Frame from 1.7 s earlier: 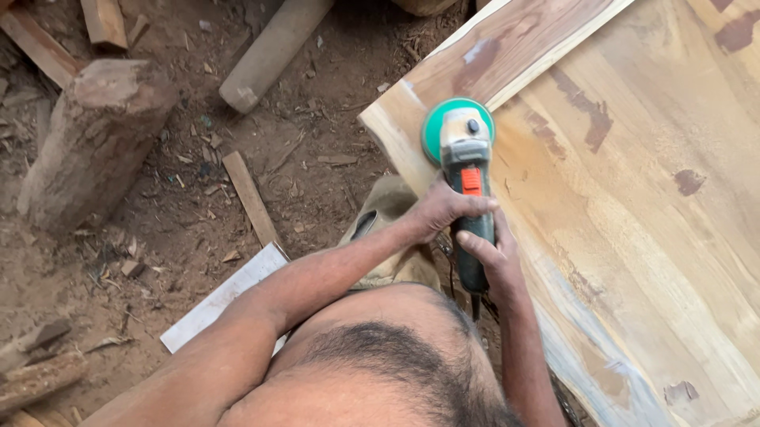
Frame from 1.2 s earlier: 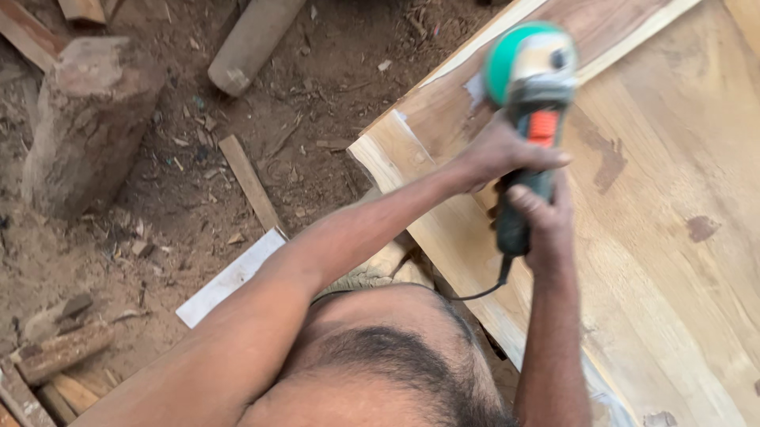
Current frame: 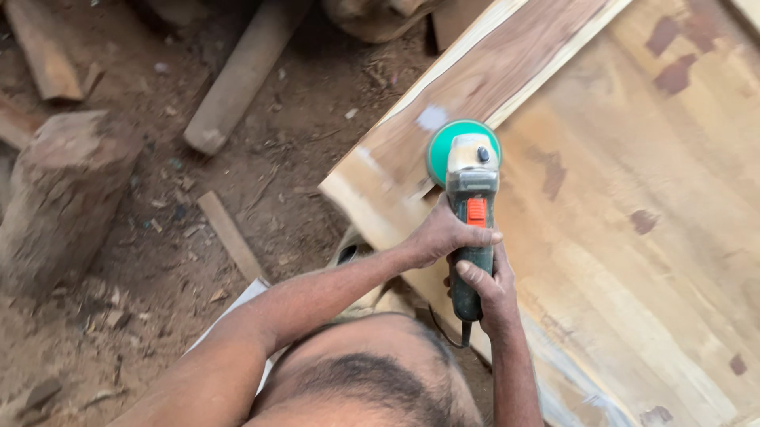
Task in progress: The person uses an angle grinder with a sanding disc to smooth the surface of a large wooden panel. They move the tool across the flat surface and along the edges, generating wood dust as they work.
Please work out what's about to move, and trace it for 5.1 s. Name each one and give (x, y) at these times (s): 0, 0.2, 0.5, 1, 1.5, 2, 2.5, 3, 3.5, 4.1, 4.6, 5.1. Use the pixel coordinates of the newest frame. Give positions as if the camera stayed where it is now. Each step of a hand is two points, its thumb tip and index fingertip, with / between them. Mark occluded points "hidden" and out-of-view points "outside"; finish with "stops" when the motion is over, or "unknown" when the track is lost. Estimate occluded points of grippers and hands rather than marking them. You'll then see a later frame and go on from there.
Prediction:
corded angle grinder with green sanding disc: (471, 215) (525, 151) (609, 52) outside outside outside outside outside (606, 58) outside (533, 41) (488, 143)
left hand: (498, 235)/(491, 208) (552, 174)/(540, 156) (638, 78)/(620, 70) outside outside (752, 3)/(724, 22) outside (716, 20)/(695, 20) (631, 85)/(615, 73) outside (564, 63)/(550, 44) (518, 158)/(505, 134)
right hand: (461, 265)/(472, 231) (510, 202)/(512, 182) (591, 100)/(587, 87) outside outside (709, 0)/outside outside (668, 7)/(668, 4) (586, 95)/(587, 84) outside (520, 88)/(522, 71) (479, 194)/(488, 168)

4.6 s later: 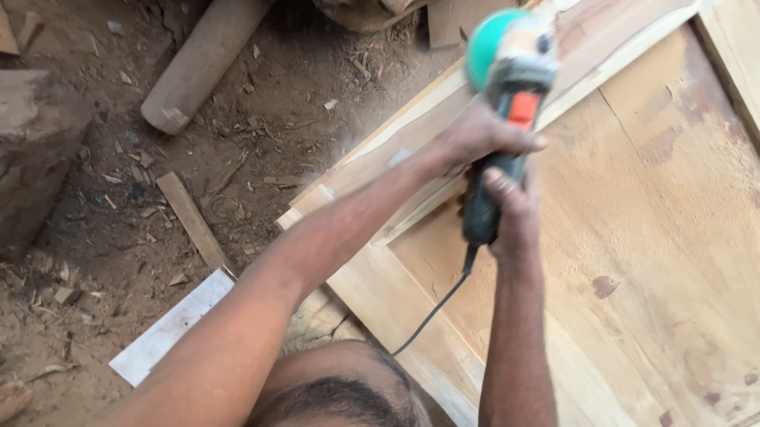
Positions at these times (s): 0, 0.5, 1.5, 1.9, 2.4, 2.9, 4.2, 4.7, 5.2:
corded angle grinder with green sanding disc: (513, 115) (453, 217) outside outside outside (742, 10) outside (737, 73) outside
left hand: (542, 146)/(532, 114) (481, 246)/(472, 208) outside/(743, 1) outside outside outside outside (756, 90)/(729, 95) outside/(750, 173)
right hand: (491, 175)/(498, 143) (436, 276)/(452, 236) (720, 7)/outside outside outside (752, 0)/outside outside (716, 111)/(710, 89) (749, 196)/(753, 170)

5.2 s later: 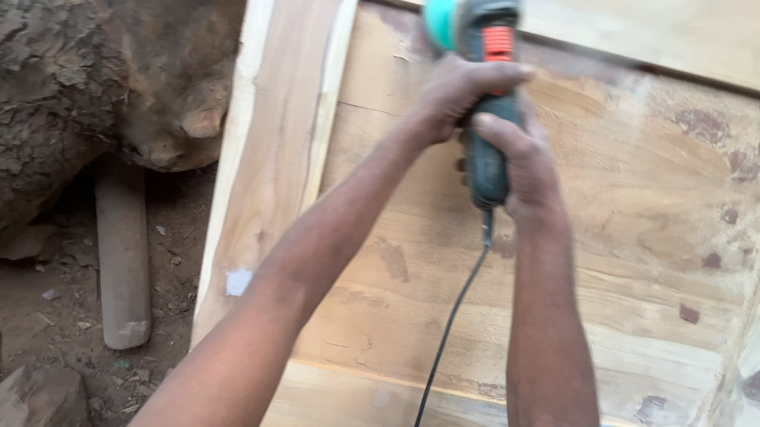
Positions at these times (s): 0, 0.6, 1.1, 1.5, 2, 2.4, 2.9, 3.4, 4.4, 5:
corded angle grinder with green sanding disc: (490, 59) (701, 125) (493, 50) (551, 67) (731, 146) (755, 181) (631, 72) (444, 37) (418, 129) (448, 200)
left hand: (525, 74)/(512, 74) (744, 102)/(715, 103) (508, 9)/(504, 18) (584, 52)/(571, 59) (743, 173)/(708, 169) outside (687, 58)/(656, 66) (461, 21)/(459, 29) (455, 144)/(442, 133) (481, 224)/(458, 191)
right hand: (478, 125)/(493, 82) (689, 134)/(664, 120) (486, 48)/(491, 19) (561, 39)/(544, 40) (754, 120)/(729, 108) outside/(742, 141) (620, 89)/(618, 63) (446, 80)/(465, 27) (415, 202)/(424, 155) (425, 270)/(439, 224)

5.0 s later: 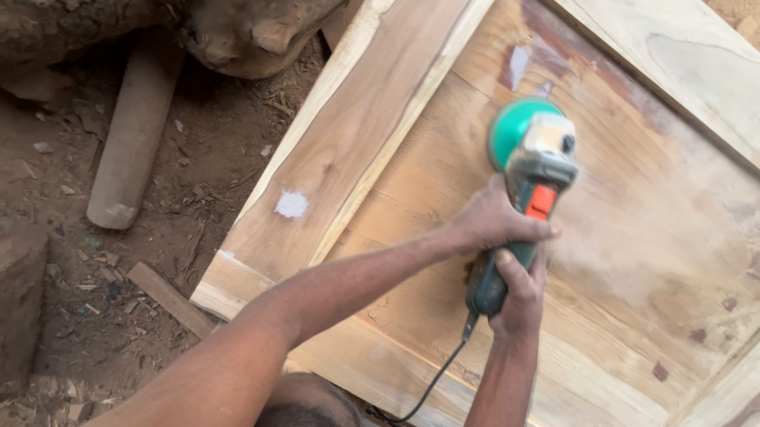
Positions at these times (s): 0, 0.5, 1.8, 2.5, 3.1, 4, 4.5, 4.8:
corded angle grinder with green sanding disc: (530, 202) (515, 169) (534, 96) (635, 173) (628, 169) (708, 241) (592, 141) (544, 103)
left hand: (550, 233)/(531, 197) (540, 203)/(522, 175) (566, 120)/(549, 113) (664, 201)/(630, 191) (645, 198)/(622, 188) (726, 276)/(689, 255) (615, 168)/(593, 163) (574, 128)/(557, 121)
right hand: (498, 255)/(511, 220) (485, 229)/(499, 190) (512, 155)/(523, 120) (612, 226)/(611, 195) (603, 225)/(609, 185) (684, 283)/(672, 254) (570, 198)/(572, 163) (522, 164)/(529, 129)

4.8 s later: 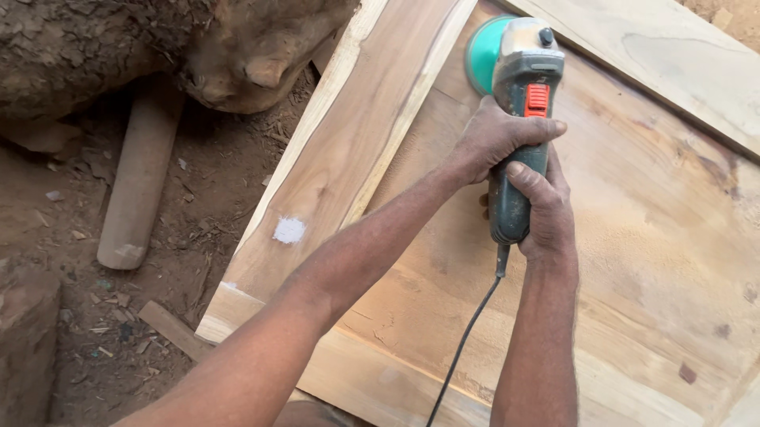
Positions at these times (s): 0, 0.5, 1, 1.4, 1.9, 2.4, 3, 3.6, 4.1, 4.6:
corded angle grinder with green sanding disc: (526, 109) (512, 222) (554, 383) (479, 371) (449, 400) (452, 419) (453, 421) (407, 403) outside (415, 396)
left hand: (559, 130)/(542, 125) (540, 247)/(510, 221) (583, 412)/(566, 367) (508, 399)/(495, 360) outside/(466, 375) outside/(464, 388) outside/(460, 386) (444, 417)/(426, 367) outside/(471, 407) (448, 412)/(418, 357)
right hand: (510, 169)/(514, 135) (498, 287)/(502, 247) outside/(546, 393) outside/(475, 383) outside/(441, 419) outside outside/(459, 426) outside/(419, 411) outside outside/(425, 402)

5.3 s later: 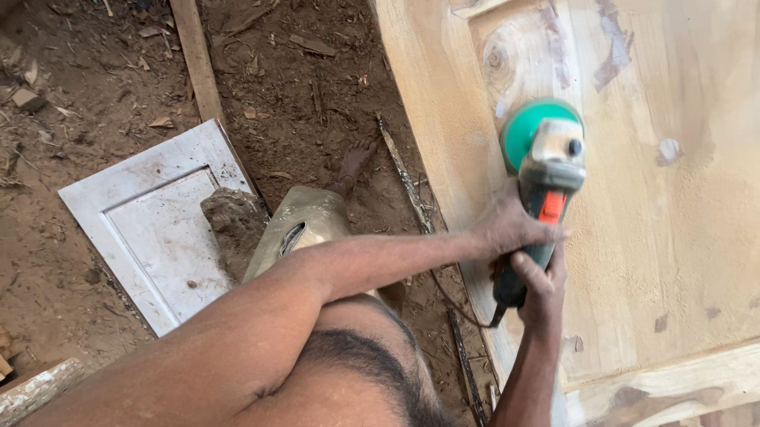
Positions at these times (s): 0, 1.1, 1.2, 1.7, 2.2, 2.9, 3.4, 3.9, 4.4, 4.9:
corded angle grinder with green sanding disc: (541, 206) (569, 108) (581, 104) (583, 86) (591, 93) (586, 91) (626, 147) (621, 137) (600, 200) (642, 184)
left hand: (566, 237)/(551, 200) (590, 136)/(575, 112) (602, 129)/(583, 114) (608, 111)/(592, 98) (620, 118)/(599, 100) (612, 114)/(592, 106) (644, 175)/(624, 162) (633, 171)/(623, 160) (610, 231)/(592, 191) (653, 210)/(636, 192)
right hand: (513, 255)/(527, 223) (541, 165)/(551, 134) (551, 157)/(563, 126) (554, 139)/(564, 112) (564, 149)/(572, 117) (559, 146)/(569, 116) (597, 197)/(599, 170) (587, 183)/(598, 149) (562, 237)/(574, 211) (609, 224)/(619, 198)

